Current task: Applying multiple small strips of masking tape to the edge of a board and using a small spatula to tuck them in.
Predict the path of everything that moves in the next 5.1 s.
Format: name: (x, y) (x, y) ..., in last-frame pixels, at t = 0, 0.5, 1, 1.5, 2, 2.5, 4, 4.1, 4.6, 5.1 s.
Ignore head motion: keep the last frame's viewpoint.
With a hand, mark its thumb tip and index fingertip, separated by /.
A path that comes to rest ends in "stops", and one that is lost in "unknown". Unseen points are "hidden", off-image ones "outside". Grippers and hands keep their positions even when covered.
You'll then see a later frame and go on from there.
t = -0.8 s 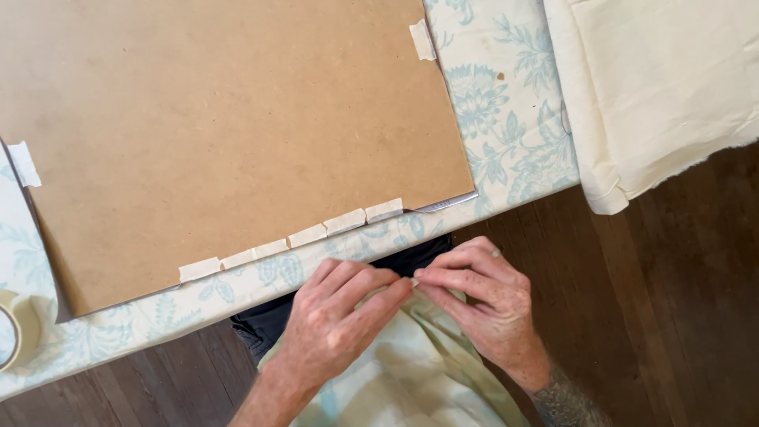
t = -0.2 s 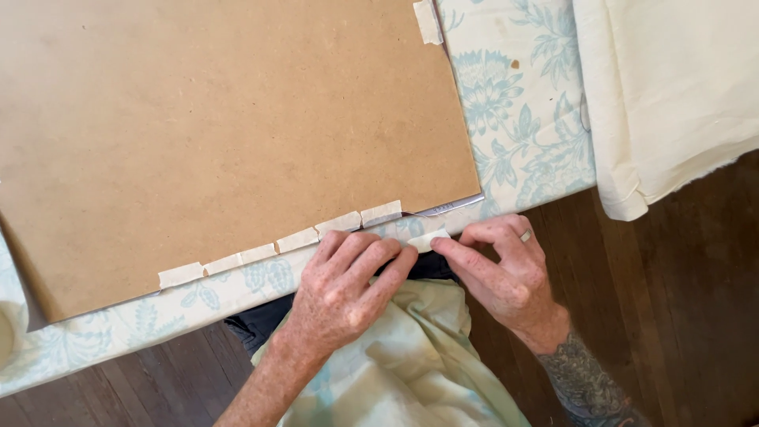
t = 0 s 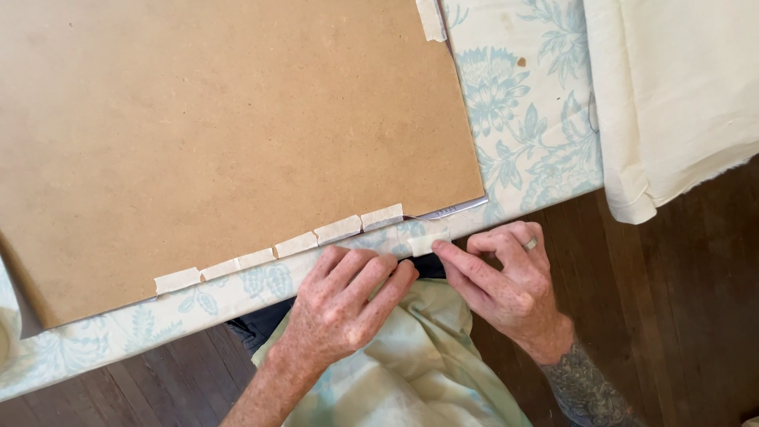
small strip of masking tape: (428, 243) (423, 228) (421, 226) (421, 225) (422, 224) (423, 221) (429, 215) (433, 216) stops
left hand: (401, 266)/(405, 267) (410, 243)/(401, 251) (417, 231)/(402, 218) (416, 229)/(405, 214) (420, 229)/(406, 215) (417, 222)/(408, 213) (413, 212)/(412, 201) (416, 212)/(414, 202) (422, 215)/(415, 206) (429, 220)/(418, 206)
right hand: (444, 245)/(436, 239) (442, 233)/(431, 226) (443, 229)/(432, 224) (444, 223)/(434, 223) (445, 224)/(435, 221) (445, 221)/(435, 220) (463, 203)/(469, 177) (477, 209)/(487, 195) (500, 198)/(495, 201) (498, 201)/(498, 201)

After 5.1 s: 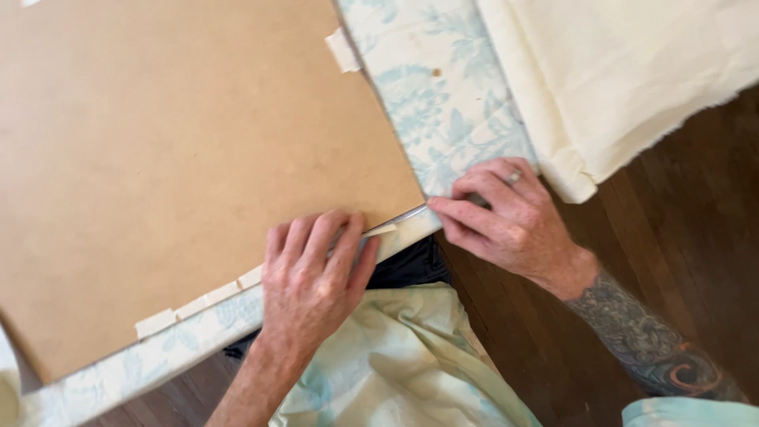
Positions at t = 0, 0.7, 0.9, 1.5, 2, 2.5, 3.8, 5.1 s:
small strip of masking tape: (378, 231) (373, 228) (372, 226) (366, 232) (363, 234) (366, 232) (372, 214) (378, 221)
left hand: (373, 232)/(359, 221) (353, 225)/(358, 236) (352, 225)/(357, 236) (351, 227)/(343, 246) (334, 239)/(339, 247) (349, 232)/(343, 235) (348, 204)/(345, 204) (376, 236)/(336, 167)
right hand: (439, 204)/(436, 203) (433, 207)/(429, 202) (402, 231)/(403, 199) (383, 214)/(379, 220) (378, 220)/(381, 221) (372, 231)/(383, 218) (370, 224)/(388, 199) (382, 226)/(405, 216)

